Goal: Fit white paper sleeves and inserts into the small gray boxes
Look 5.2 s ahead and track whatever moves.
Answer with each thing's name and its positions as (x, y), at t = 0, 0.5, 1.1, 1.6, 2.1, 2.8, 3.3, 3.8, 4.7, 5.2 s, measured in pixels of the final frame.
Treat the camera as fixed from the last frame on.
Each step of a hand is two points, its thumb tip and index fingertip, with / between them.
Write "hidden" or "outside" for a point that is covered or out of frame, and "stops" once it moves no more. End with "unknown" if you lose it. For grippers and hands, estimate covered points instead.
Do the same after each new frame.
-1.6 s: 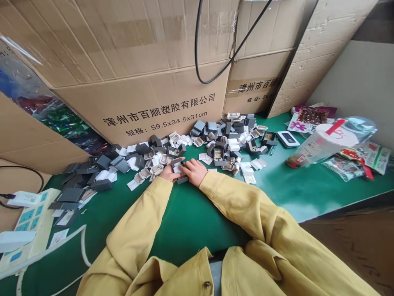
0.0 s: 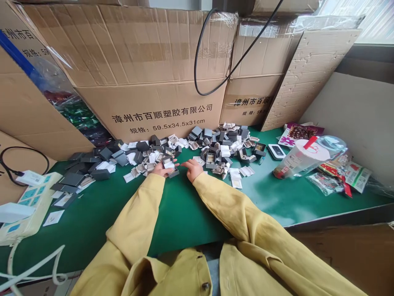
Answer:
small gray hinged box: (170, 167) (168, 169) (172, 167) (175, 170) (176, 169) (179, 170) (180, 170) (180, 170) (178, 171) (174, 174)
white square lid insert: (199, 160) (195, 160) (189, 160) (183, 160) (182, 161) (176, 162) (178, 164) (178, 165) (177, 165) hidden
left hand: (174, 169)/(173, 157) (174, 172)/(172, 158) (170, 167)/(172, 159) (171, 164)/(176, 160) (172, 166)/(176, 163) stops
right hand: (188, 169)/(180, 166) (193, 164)/(188, 159) (189, 161)/(188, 155) (185, 161)/(189, 159) (185, 161)/(186, 159) (185, 162)/(180, 164) (184, 162)/(179, 164) (183, 163)/(179, 165) (188, 166)/(178, 166) (182, 165)/(181, 161)

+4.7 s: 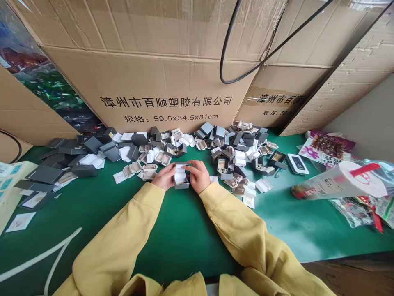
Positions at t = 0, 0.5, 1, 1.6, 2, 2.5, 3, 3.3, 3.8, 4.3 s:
small gray hinged box: (181, 176) (176, 180) (178, 181) (172, 180) (156, 170) (166, 172) (181, 171) (182, 175) stops
white folded paper insert: hidden hidden hidden hidden (168, 161) (177, 169) (193, 169) (194, 168) stops
left hand: (177, 168)/(181, 165) (182, 171)/(181, 168) (181, 173)/(184, 170) (173, 170)/(176, 167) (153, 161)/(157, 161) (159, 162)/(163, 159) (178, 161)/(184, 161) (179, 163)/(185, 163) stops
right hand: (193, 171)/(182, 169) (186, 170)/(185, 164) (180, 176)/(180, 167) (187, 170)/(185, 162) (165, 166)/(166, 161) (177, 162)/(178, 166) (196, 162)/(193, 162) (198, 161)/(196, 157) (191, 170)/(192, 155) (192, 172)/(192, 156)

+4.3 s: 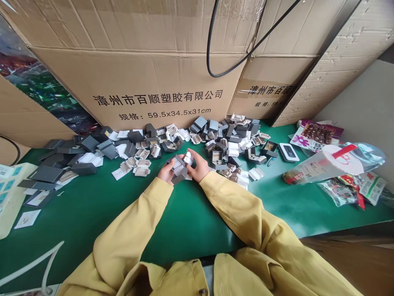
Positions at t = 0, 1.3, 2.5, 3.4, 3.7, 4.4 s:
small gray hinged box: (179, 169) (173, 167) (178, 165) (177, 161) stops
white folded paper insert: (188, 159) (190, 155) (189, 155) (181, 161) stops
left hand: (175, 158)/(181, 157) (174, 157)/(175, 156) (178, 160)/(177, 156) (176, 160)/(176, 151) stops
right hand: (188, 165)/(187, 150) (187, 161)/(189, 149) (187, 160)/(192, 149) (181, 170)/(183, 158) (181, 169)/(184, 164) (183, 169)/(183, 166)

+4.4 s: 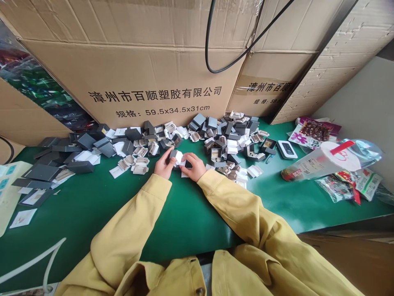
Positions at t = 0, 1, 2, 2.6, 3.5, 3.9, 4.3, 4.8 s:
white folded paper insert: (179, 158) (176, 161) (179, 165) (180, 166) hidden hidden hidden hidden
left hand: (175, 157)/(173, 147) (171, 156)/(169, 146) (176, 159)/(176, 148) stops

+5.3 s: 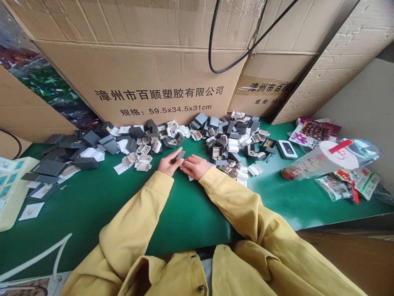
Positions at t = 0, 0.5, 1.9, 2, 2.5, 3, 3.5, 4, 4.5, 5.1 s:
small gray hinged box: (181, 159) (181, 159) (190, 156) (189, 156) (185, 158) (183, 160) (181, 164) (182, 165) (185, 168) (191, 164)
white folded paper insert: hidden hidden (191, 161) (190, 162) (186, 165) (186, 168) (185, 169) (184, 168) (186, 171) (191, 168)
left hand: (182, 159)/(181, 148) (183, 160)/(182, 149) (187, 161)/(184, 154) (188, 161)/(186, 157) (186, 160)/(186, 160) (187, 160)/(184, 155) (186, 160)/(182, 156) (181, 159)/(178, 156) (186, 162)/(186, 157) (186, 164)/(188, 152)
right hand: (181, 168)/(184, 168) (183, 171)/(183, 169) (191, 154)/(190, 158) (191, 155)/(188, 156) (187, 160)/(191, 164) (187, 162)/(193, 166) (186, 163)/(191, 170) (185, 162)/(190, 173) (187, 163)/(193, 168) (189, 158)/(192, 163)

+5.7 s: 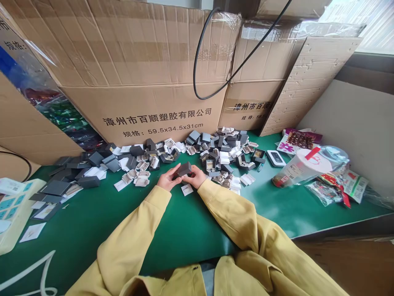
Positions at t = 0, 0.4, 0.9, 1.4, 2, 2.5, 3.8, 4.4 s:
small gray hinged box: (184, 170) (186, 172) (189, 173) (225, 127) (217, 151) (213, 143) (229, 137) hidden
left hand: (182, 178)/(180, 165) (182, 179)/(182, 165) (185, 179)/(186, 166) (218, 136)/(222, 122) (204, 153)/(210, 151) (208, 152)/(209, 147) (223, 141)/(224, 137) (165, 178)/(169, 177)
right hand: (181, 178)/(184, 174) (183, 180)/(184, 171) (186, 172)/(188, 171) (231, 138)/(230, 136) (222, 155)/(221, 143) (217, 152)/(216, 139) (226, 141)/(231, 132) (192, 179)/(191, 175)

